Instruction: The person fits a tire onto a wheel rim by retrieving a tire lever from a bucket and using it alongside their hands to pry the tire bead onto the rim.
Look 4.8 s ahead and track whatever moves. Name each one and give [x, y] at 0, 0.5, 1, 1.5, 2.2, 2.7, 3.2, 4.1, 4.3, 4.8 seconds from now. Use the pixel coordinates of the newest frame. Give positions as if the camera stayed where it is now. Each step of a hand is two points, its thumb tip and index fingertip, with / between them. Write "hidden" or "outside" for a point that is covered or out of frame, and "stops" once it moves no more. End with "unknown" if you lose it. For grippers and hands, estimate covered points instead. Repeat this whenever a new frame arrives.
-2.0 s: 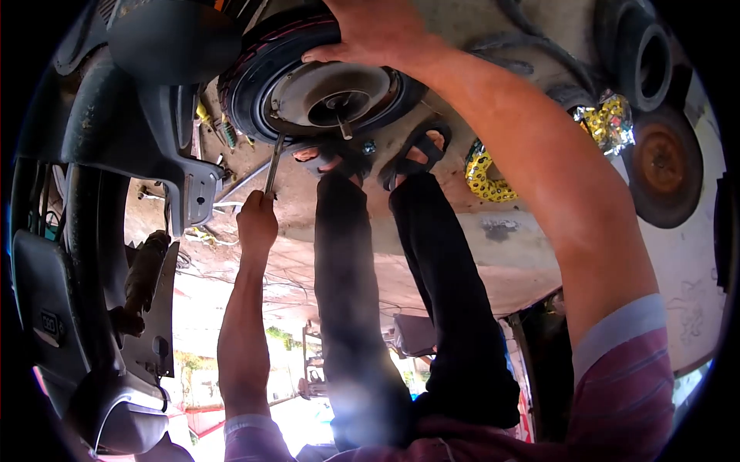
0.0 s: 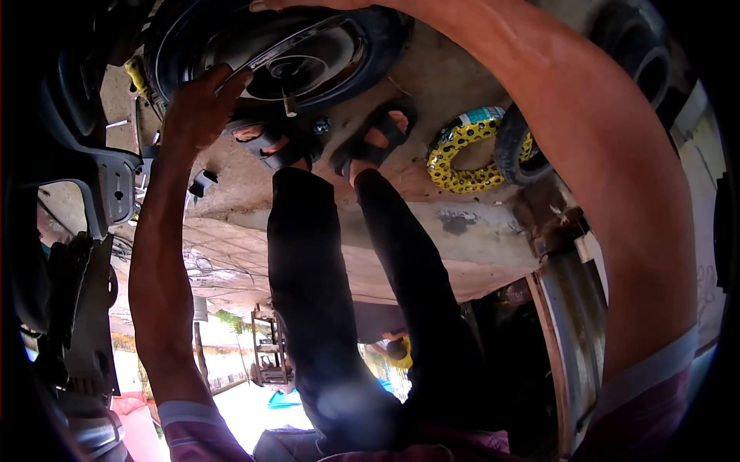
metal tire lever: hidden [270, 56] [347, 109] [433, 73] [302, 74] [284, 49] [289, 47] [411, 44] [411, 51] [411, 65]
wheel with black tire and silver hub: hidden [279, 44] [277, 41] [281, 20] [276, 33] [279, 22] [278, 25] [283, 12] [284, 7] [278, 15]

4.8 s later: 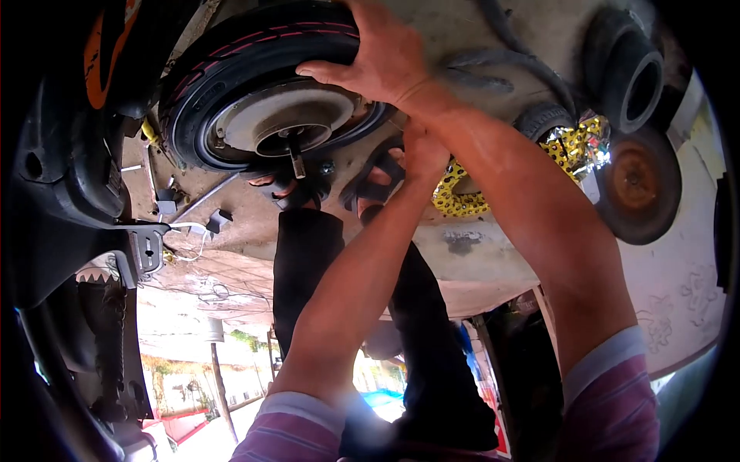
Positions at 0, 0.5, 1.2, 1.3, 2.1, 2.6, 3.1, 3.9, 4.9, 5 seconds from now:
metal tire lever: [406, 115] [407, 121] [311, 189] [301, 189] [290, 155] [333, 188] [389, 190] [409, 160] [386, 207] [404, 235]
wheel with black tire and silver hub: [277, 95] [279, 94] [285, 97] [285, 97] [282, 94] [287, 94] [298, 90] [299, 96] [285, 99] [285, 98]
left hand: [453, 114]/[444, 110] [437, 129]/[427, 134] [299, 224]/[298, 202] [287, 217]/[288, 191] [260, 175]/[257, 166] [332, 209]/[329, 210] [412, 213]/[411, 220] [449, 169]/[453, 180] [409, 220]/[414, 232] [424, 261]/[426, 277]
right hand: [306, 68]/outside [304, 69]/outside [303, 72]/[340, 2] [303, 71]/[339, 2] [304, 70]/[337, 2] [310, 69]/[343, 3] [312, 65]/[347, 2] [347, 79]/[366, 12] [361, 82]/[391, 32] [361, 84]/[391, 33]

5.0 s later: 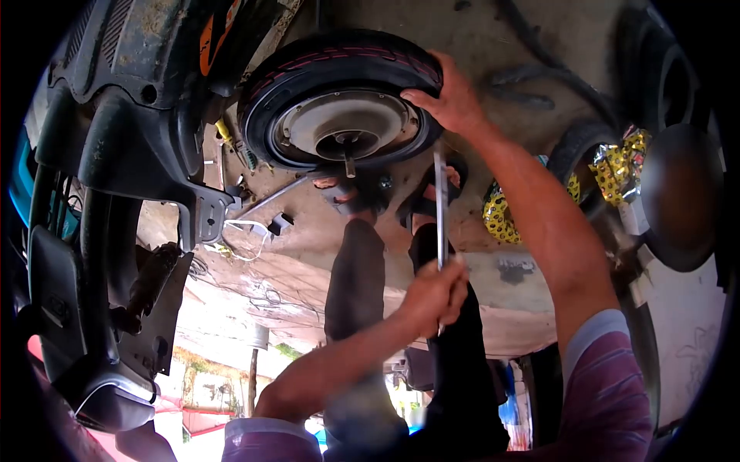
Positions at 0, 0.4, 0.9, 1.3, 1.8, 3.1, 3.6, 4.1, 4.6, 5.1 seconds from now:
metal tire lever: [442, 231] [273, 190] [262, 131] [275, 153] [279, 177] [359, 131] [361, 111] [446, 169] [445, 113] [456, 165]
wheel with black tire and silver hub: [342, 106] [340, 107] [344, 107] [348, 110] [349, 104] [349, 94] [351, 93] [351, 95] [358, 94] [360, 96]
left hand: [459, 258]/[460, 275] [285, 200]/[283, 194] [269, 143]/[245, 135] [294, 163]/[280, 169] [301, 184]/[292, 181] [337, 145]/[328, 145] [344, 121]/[334, 120] [468, 175]/[472, 189] [520, 133]/[530, 140] [484, 176]/[487, 193]
right hand: [404, 96]/[427, 53] [405, 94]/[427, 55] [404, 96]/[438, 65] [387, 74]/[409, 42] [363, 65]/[385, 23] [363, 69]/[380, 28] [364, 70]/[380, 28] [362, 67]/[378, 20] [369, 69]/[385, 20] [414, 83]/[442, 48]

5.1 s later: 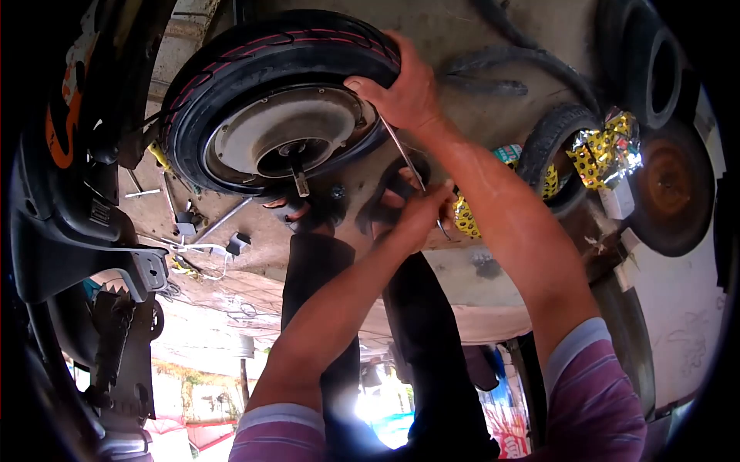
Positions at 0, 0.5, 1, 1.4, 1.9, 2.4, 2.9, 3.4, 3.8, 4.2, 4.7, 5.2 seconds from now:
metal tire lever: [413, 171] [414, 156] [313, 205] [216, 139] [209, 164] [269, 192] [270, 159] [280, 145] [365, 201] [405, 203] [429, 195] hidden
left hand: [447, 181]/[452, 201] [438, 177]/[431, 179] [302, 272]/[310, 260] [212, 195]/[204, 171] [226, 206]/[217, 192] [237, 236]/[238, 213] [247, 187]/[242, 171] [263, 173]/[253, 169] [378, 225]/[388, 238] [433, 222]/[443, 239] [470, 212]/[481, 228] [525, 140]/[538, 150]
right hand: [347, 84]/[382, 33] [347, 81]/[383, 33] [350, 77]/[388, 29] [342, 78]/[373, 30] [298, 66]/[321, 4] [294, 72]/[318, 8] [296, 71]/[317, 8] [297, 69]/[317, 6] [297, 67]/[318, 5] [292, 69]/[318, 4] [289, 68]/[314, 3] [295, 60]/[318, 11]

